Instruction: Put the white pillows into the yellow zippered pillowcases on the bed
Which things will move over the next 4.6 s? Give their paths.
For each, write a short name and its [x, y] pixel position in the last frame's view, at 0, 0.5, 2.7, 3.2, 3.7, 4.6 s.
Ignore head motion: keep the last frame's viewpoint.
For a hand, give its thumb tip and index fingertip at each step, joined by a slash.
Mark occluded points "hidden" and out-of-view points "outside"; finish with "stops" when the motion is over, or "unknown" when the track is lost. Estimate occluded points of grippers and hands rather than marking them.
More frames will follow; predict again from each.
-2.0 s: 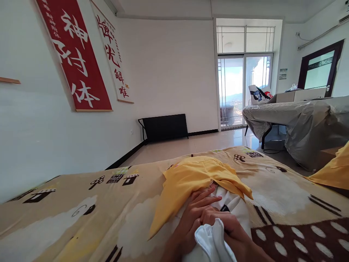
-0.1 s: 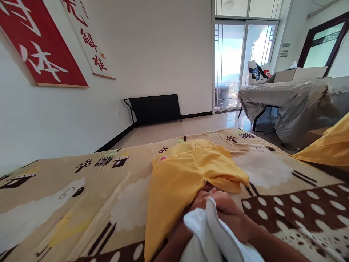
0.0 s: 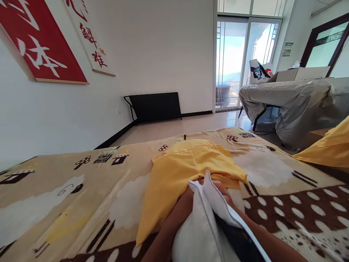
white pillow: [210, 222] [202, 224] hidden [209, 223] [189, 207] [198, 190]
yellow zippered pillowcase: [189, 168] [190, 167] [186, 165] [186, 166] [182, 159] [186, 148]
right hand: [204, 191]/[210, 204] [190, 210]/[196, 222] unknown

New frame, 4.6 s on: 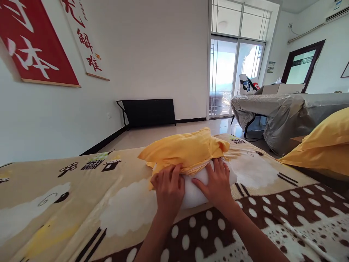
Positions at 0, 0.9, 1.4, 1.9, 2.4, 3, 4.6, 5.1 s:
white pillow: [195, 189] [192, 178] [194, 177] [163, 211] [174, 198] [180, 198] hidden outside
yellow zippered pillowcase: [184, 151] [192, 145] [185, 105] [119, 160] [148, 152] [151, 156] [168, 169] [187, 218]
left hand: [179, 174]/[182, 165] [164, 170]/[156, 161] [143, 109]/[143, 95] [171, 145]/[176, 142] [165, 167]/[172, 161] [180, 173]/[186, 167] [131, 130]/[118, 149] [90, 227]/outside
right hand: [194, 178]/[203, 163] [219, 170]/[216, 160] [212, 162]/[230, 144] [170, 205]/[170, 177] [191, 187]/[187, 172] [212, 168]/[209, 172] [213, 127]/[218, 140] [269, 165]/[276, 178]

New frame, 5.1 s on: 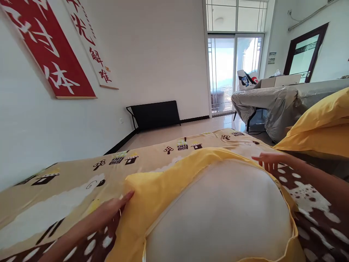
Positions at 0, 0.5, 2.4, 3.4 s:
white pillow: [221, 215] [185, 164] [167, 154] [171, 158]
yellow zippered pillowcase: [191, 182] [159, 201] [142, 192] [173, 184]
right hand: [252, 147]/[258, 156] [235, 141]/[237, 143] [203, 141]/[216, 147] [221, 130]/[218, 129]

